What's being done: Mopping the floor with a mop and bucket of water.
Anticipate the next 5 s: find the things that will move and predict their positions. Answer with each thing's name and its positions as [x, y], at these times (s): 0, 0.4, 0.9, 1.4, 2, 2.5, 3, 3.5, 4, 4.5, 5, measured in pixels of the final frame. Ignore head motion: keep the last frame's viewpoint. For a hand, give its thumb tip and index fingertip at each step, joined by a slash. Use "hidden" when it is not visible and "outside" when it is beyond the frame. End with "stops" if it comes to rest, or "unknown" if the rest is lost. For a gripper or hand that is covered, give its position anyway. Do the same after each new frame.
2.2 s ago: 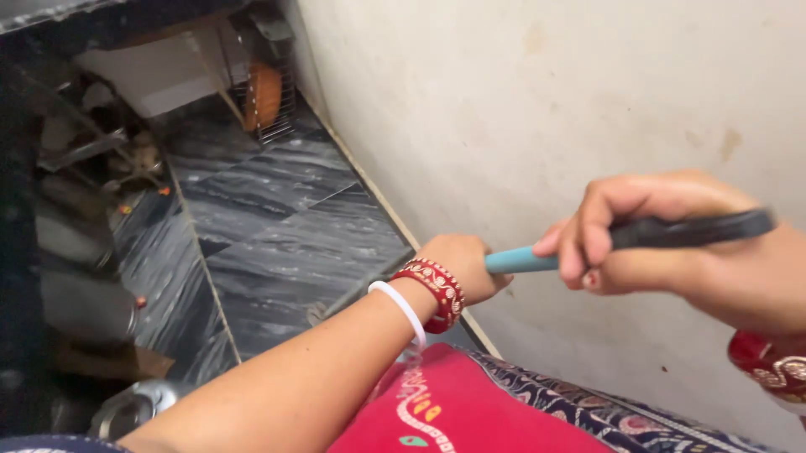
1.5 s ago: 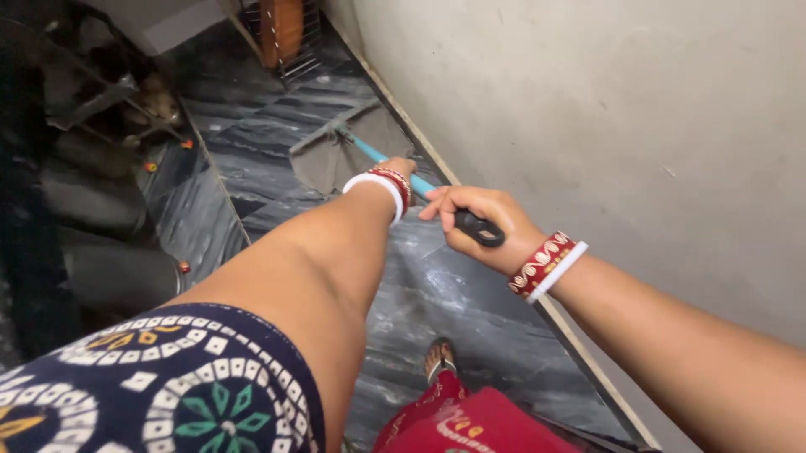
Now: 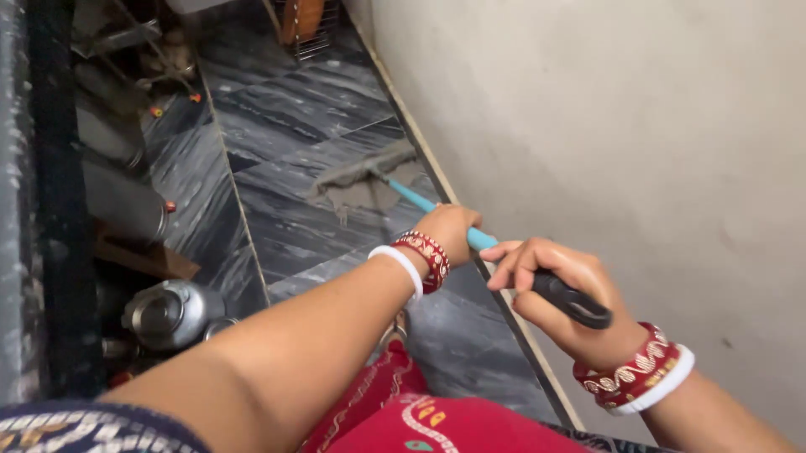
teal-handled mop with grey cloth: [431, 208] [370, 108] [574, 330] [536, 226] [261, 171] outside [282, 320] [309, 376] outside outside outside
left hand: [474, 243]/[473, 230] [404, 157]/[400, 142] [567, 334]/[555, 312] [541, 237]/[533, 233] [324, 199]/[324, 187] outside [341, 313]/[349, 297] [368, 358]/[368, 338] outside [399, 438]/[400, 420] outside
right hand: [517, 290]/[529, 290] [409, 149]/[413, 146] outside [679, 242]/[709, 271] [285, 217]/[309, 214] outside outside outside unknown

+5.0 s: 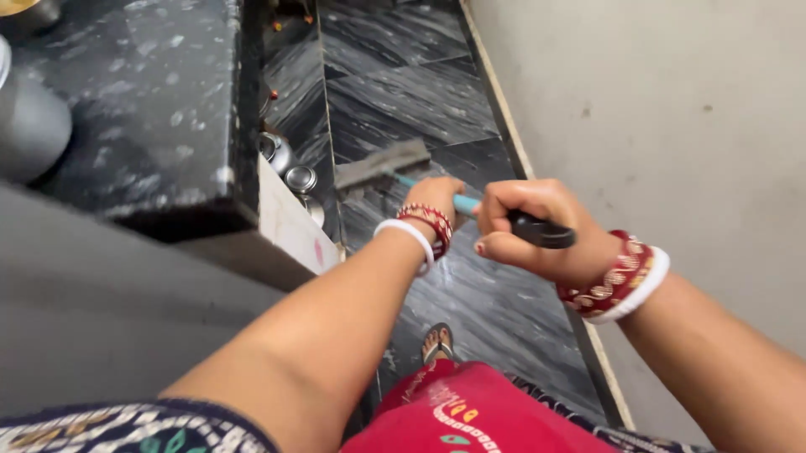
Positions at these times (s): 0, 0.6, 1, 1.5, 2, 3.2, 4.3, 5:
teal-handled mop with grey cloth: [416, 185] outside [512, 228] [453, 219] outside [552, 195] [551, 38] [714, 237]
left hand: [460, 212]/[462, 195] outside/[614, 445] [503, 232]/[504, 219] [488, 260]/[485, 246] outside [564, 230]/[551, 212] [531, 98]/[534, 88] [683, 281]/[679, 278]
right hand: [481, 247]/[519, 239] outside [559, 281]/[595, 282] [522, 335]/[564, 331] unknown

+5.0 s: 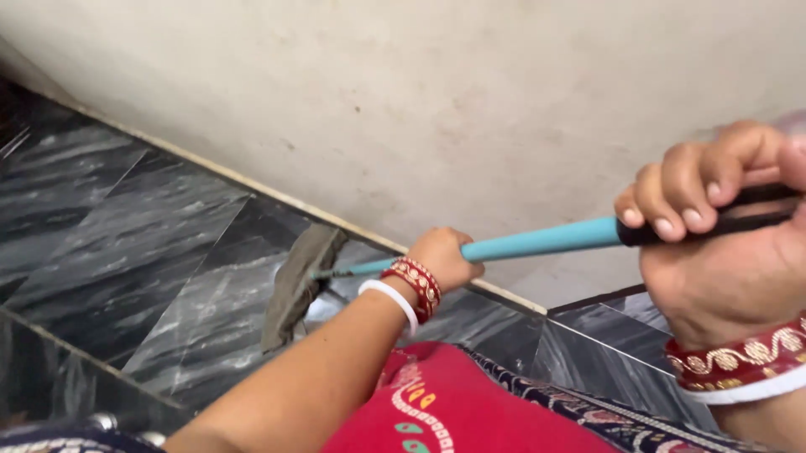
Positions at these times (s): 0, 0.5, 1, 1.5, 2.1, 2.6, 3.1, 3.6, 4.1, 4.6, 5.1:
teal-handled mop with grey cloth: [469, 252] [258, 159] [381, 205] [415, 238] [245, 169] [435, 223] [445, 217] [341, 217] [727, 370] [616, 319] [514, 304]
left hand: [477, 265]/[473, 260] [280, 186]/[284, 182] [391, 232]/[391, 226] [420, 247]/[416, 243] [269, 200]/[270, 192] [442, 251]/[437, 245] [444, 244]/[442, 241] [346, 242]/[345, 231] [670, 369]/[658, 355] [569, 324]/[563, 313] [477, 309]/[470, 297]
right hand: [780, 147]/[728, 218] [316, 98]/[313, 111] [529, 92]/[523, 135] [723, 105]/[711, 178] [300, 117]/[298, 134] [661, 75]/[659, 129] [672, 108]/[661, 156] [442, 173]/[439, 192] outside outside [740, 301]/[733, 323]

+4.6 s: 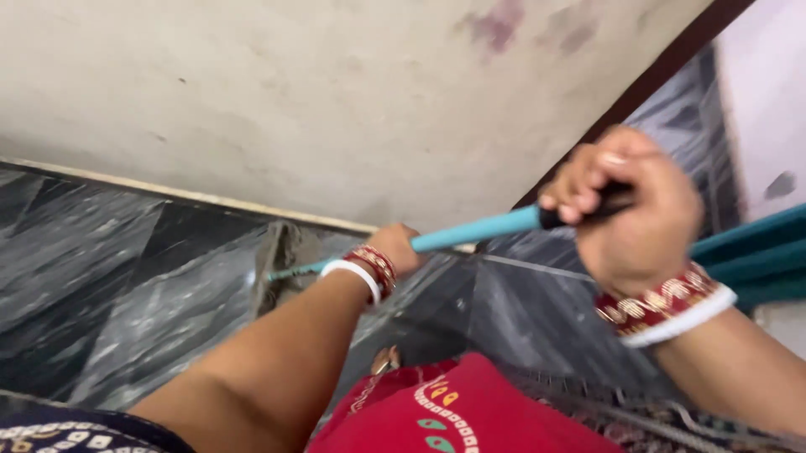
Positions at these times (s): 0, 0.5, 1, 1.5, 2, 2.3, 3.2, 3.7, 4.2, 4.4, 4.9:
teal-handled mop with grey cloth: [418, 243] [333, 251] [736, 304] [556, 281] [447, 292] [741, 331] [555, 309] [597, 308] outside [680, 293] [519, 301]
left hand: [420, 260]/[419, 252] [343, 267]/[339, 257] [688, 309]/[669, 293] [528, 286]/[520, 277] [430, 295]/[421, 284] [675, 327]/[659, 311] [514, 309]/[509, 299] [545, 307]/[532, 294] [793, 332]/[777, 320] [615, 295]/[612, 287] [468, 305]/[468, 293]
right hand: [619, 158]/[604, 182] [450, 196]/[444, 217] outside outside [638, 263]/[636, 284] outside outside outside outside outside [750, 280]/[748, 297]

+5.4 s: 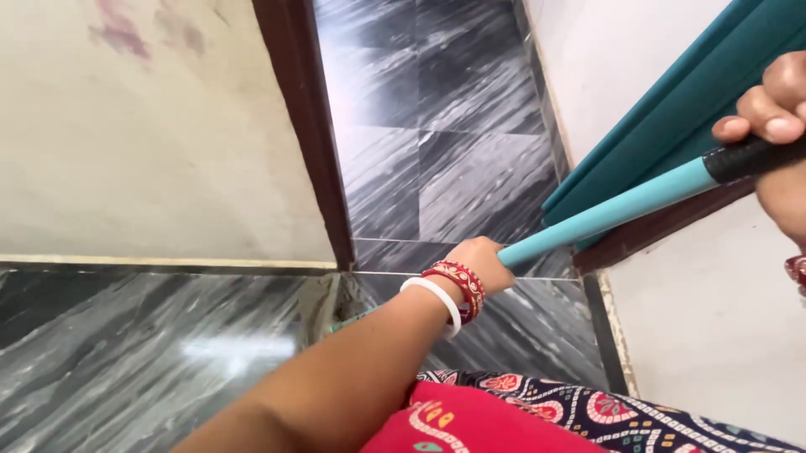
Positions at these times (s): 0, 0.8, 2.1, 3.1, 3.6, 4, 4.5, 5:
teal-handled mop with grey cloth: [506, 257] outside outside outside outside outside outside outside
left hand: [499, 273]/[497, 261] [83, 340]/[61, 339] [66, 349]/[59, 345] outside [202, 422]/[188, 416] [156, 407]/[154, 390] [80, 432]/[64, 415] [258, 448]/[238, 439]
right hand: outside [7, 339]/outside outside outside outside outside outside outside

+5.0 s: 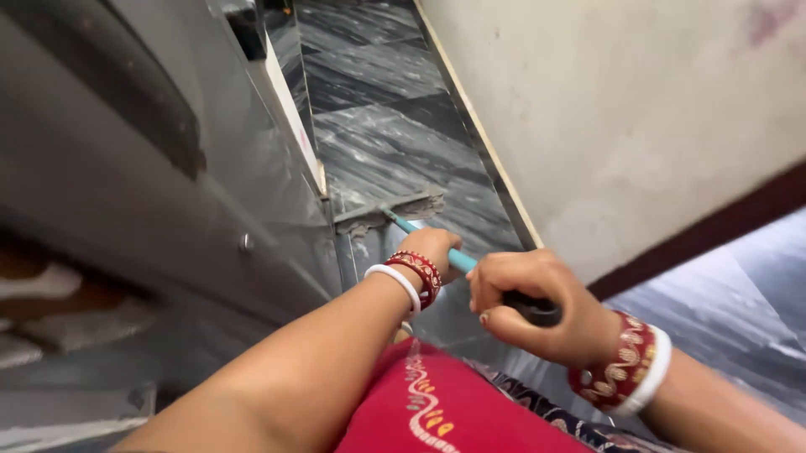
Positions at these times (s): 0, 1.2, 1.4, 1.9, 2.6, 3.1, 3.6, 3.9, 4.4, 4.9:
teal-handled mop with grey cloth: [418, 232] [405, 186] [451, 294] [539, 446] [648, 238] [547, 320] [484, 248] [563, 381] outside [482, 257]
left hand: [455, 271]/[455, 255] [438, 232]/[439, 217] [475, 308]/[475, 291] [532, 410]/[527, 389] [616, 249]/[611, 247] [544, 331]/[546, 317] [486, 265]/[484, 257] [545, 363]/[536, 350] [574, 430]/[569, 421] [485, 268]/[484, 257]
right hand: [489, 315]/[503, 317] [447, 242]/[464, 243] [521, 397]/[551, 406] outside outside [706, 414]/[727, 440] [559, 300]/[575, 312] outside outside [558, 318]/[581, 324]

